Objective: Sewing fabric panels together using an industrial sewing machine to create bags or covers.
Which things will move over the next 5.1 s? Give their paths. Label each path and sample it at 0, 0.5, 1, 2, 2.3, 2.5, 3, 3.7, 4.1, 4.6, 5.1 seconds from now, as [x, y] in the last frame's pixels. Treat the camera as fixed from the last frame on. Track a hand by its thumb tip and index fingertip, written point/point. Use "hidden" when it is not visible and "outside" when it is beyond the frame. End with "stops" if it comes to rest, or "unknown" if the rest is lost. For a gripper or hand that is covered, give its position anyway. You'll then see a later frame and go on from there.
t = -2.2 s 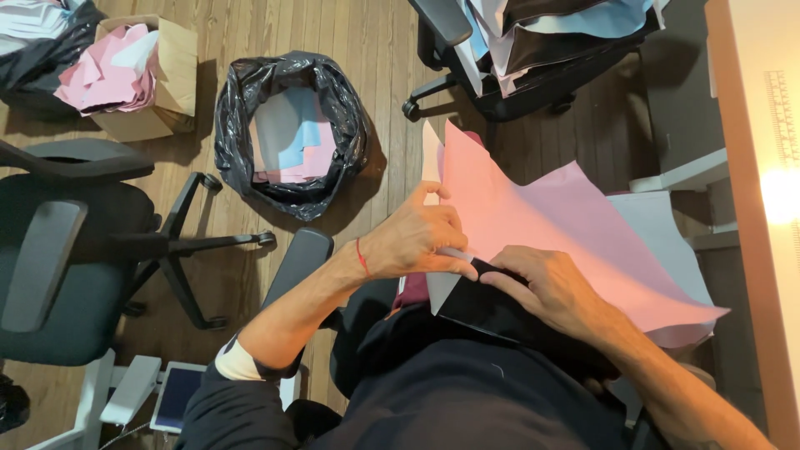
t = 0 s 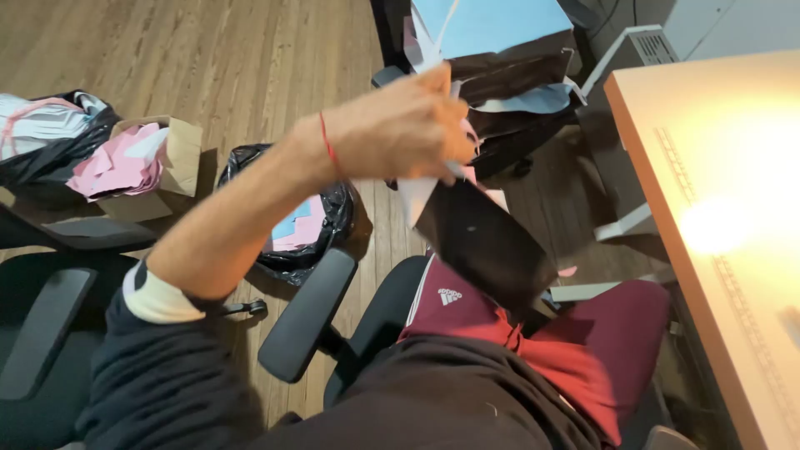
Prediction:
blue, pink, white and black fabric panels: [472, 231] [544, 206] [586, 228] [608, 180] [702, 184] [729, 249] [749, 271] [791, 272] [792, 269] [784, 265] [770, 267]
left hand: [450, 182]/[434, 163] [529, 150]/[546, 128] [591, 195]/[594, 163] [716, 112]/[746, 72] outside outside outside outside outside outside outside

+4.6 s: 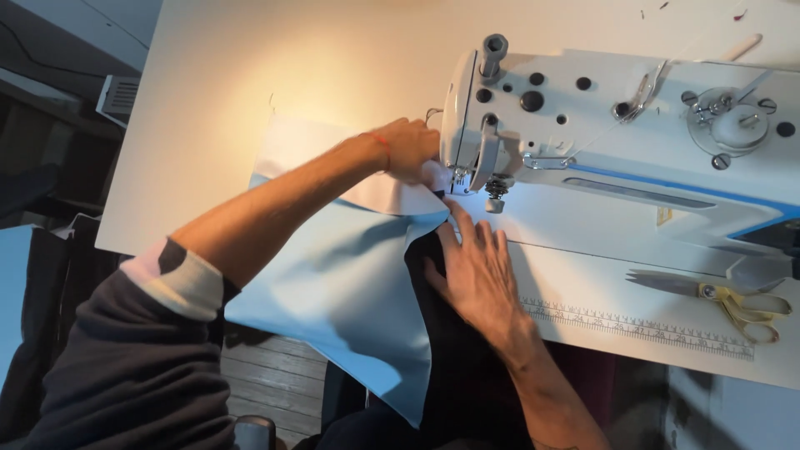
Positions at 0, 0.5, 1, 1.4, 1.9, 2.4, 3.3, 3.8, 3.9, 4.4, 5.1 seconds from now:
blue, pink, white and black fabric panels: [356, 260] [354, 273] [351, 279] [353, 276] [364, 255] [368, 251] [379, 250] [382, 251] [380, 250] [392, 260] [360, 232]
left hand: [424, 181]/[439, 164] [421, 196]/[417, 177] [422, 194]/[423, 182] [428, 194]/[419, 183] [441, 175]/[446, 172] [455, 173]/[471, 147] [471, 167]/[488, 120] [475, 158]/[479, 120] [474, 158]/[476, 121] [473, 167]/[472, 143] [464, 257]/[441, 226]
right hand: [432, 258]/[446, 222] [428, 273]/[452, 216] [458, 215]/[444, 185] [458, 205]/[455, 170] [445, 257]/[445, 223] [455, 246]/[457, 211] [473, 239]/[464, 210] [477, 238]/[468, 210] [481, 227]/[479, 204] [527, 191]/[528, 188] [466, 278]/[444, 239]

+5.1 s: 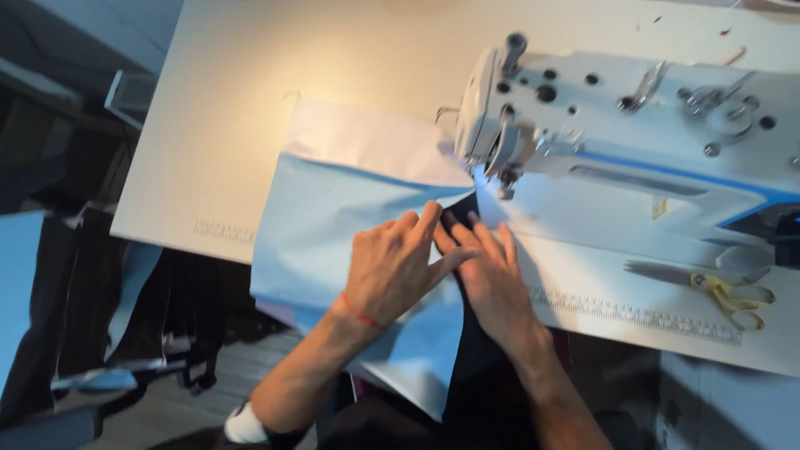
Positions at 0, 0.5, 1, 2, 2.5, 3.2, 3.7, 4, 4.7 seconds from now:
blue, pink, white and black fabric panels: [356, 225] [357, 260] [352, 260] [357, 276] [349, 259] [349, 263] [351, 262] [357, 257] [353, 265]
left hand: [459, 246]/[436, 216] [433, 277]/[447, 238] [423, 280]/[427, 261] [441, 309]/[463, 239] [427, 320]/[449, 252] [455, 293]/[463, 250] [452, 296]/[460, 238] [457, 298]/[462, 235] [460, 296]/[460, 228]
right hand: [461, 266]/[439, 229] [508, 351]/[516, 337] [456, 373]/[467, 382] [456, 348]/[465, 364] [427, 348]/[419, 357] [436, 354]/[430, 353] [433, 360]/[425, 368] [439, 354]/[431, 361] [478, 347]/[478, 352]

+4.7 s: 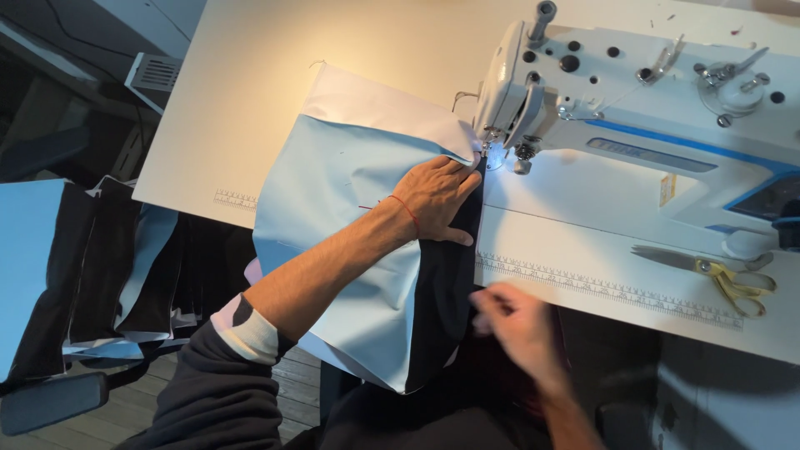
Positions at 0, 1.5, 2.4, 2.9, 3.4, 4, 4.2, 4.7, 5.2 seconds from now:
blue, pink, white and black fabric panels: [365, 210] [364, 206] [376, 225] [366, 203] [373, 205] [375, 195] [374, 189] stops
left hand: [466, 245]/[470, 179] [467, 239]/[467, 176] [297, 192]/[260, 168] [290, 128]/[266, 115] [514, 262]/[510, 224] [470, 247]/[497, 178] [470, 245]/[497, 175] [466, 246]/[493, 202] [468, 240]/[494, 206]
right hand: [481, 297]/[481, 302] [502, 296]/[499, 304] [459, 307]/[455, 300] [443, 321]/[437, 309] [460, 310]/[462, 310] [465, 307]/[465, 317] [464, 303]/[465, 313] [460, 306]/[467, 324] [478, 289]/[472, 304]

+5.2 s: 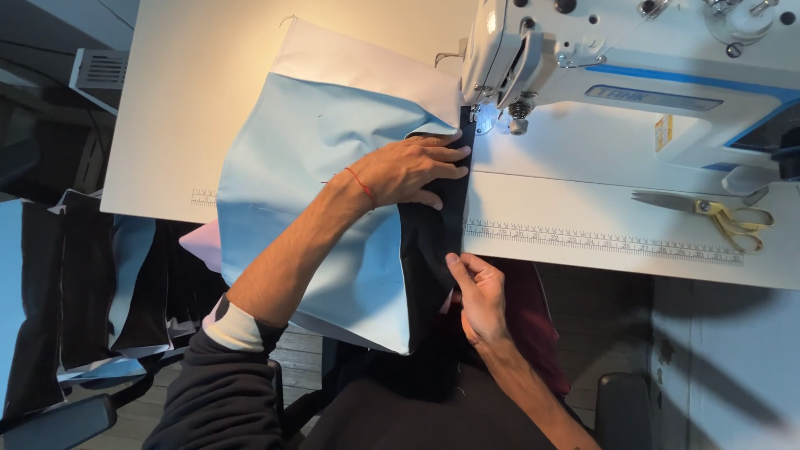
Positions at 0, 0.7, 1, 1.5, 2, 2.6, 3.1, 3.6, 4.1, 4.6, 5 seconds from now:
blue, pink, white and black fabric panels: [335, 169] [344, 171] [344, 172] [343, 169] [345, 168] [345, 163] [346, 158] [347, 153] [348, 144] stops
left hand: [438, 210]/[460, 172] [447, 243]/[466, 169] [445, 244]/[461, 167] [440, 245]/[454, 163] [443, 239]/[466, 142] [449, 225]/[468, 130] [452, 216]/[458, 140] [453, 202]/[461, 138] [461, 205]/[440, 178] [458, 207]/[453, 169] [460, 207]/[468, 164]
right hand: [454, 257]/[450, 273] [449, 258]/[453, 268] [449, 259]/[453, 272] [446, 268]/[467, 265] [453, 268]/[470, 263] [453, 271]/[469, 266] [455, 272]/[469, 268] [460, 272]/[470, 269] [451, 273]/[466, 268] [450, 270]/[449, 278] [454, 273]/[450, 274]

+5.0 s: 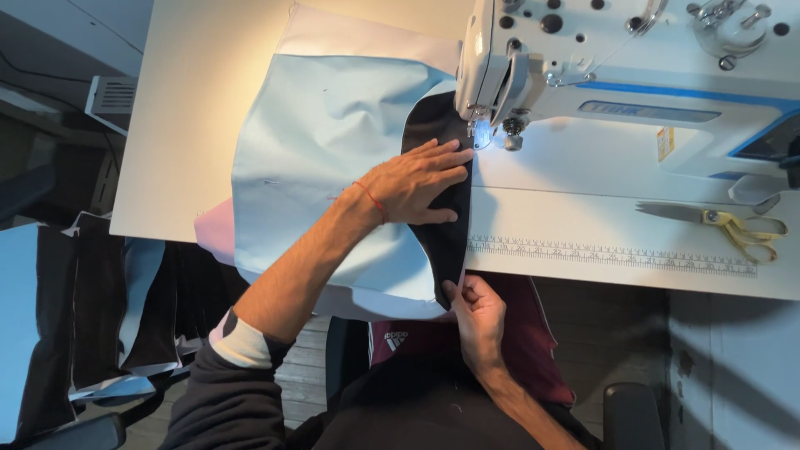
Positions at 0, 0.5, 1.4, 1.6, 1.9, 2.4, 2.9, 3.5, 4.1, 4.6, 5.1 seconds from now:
blue, pink, white and black fabric panels: [344, 156] [340, 154] [344, 147] [339, 145] [337, 146] [334, 145] [340, 146] [337, 145] [340, 137] [342, 126] [341, 121]
left hand: [452, 218]/[459, 175] [452, 212]/[457, 171] [445, 233]/[451, 188] [442, 223]/[441, 194] [444, 207]/[429, 197] [451, 199]/[451, 175] [452, 200]/[456, 175] [454, 192]/[455, 168] [456, 175]/[453, 152] [455, 160]/[453, 137] [454, 153]/[451, 131]

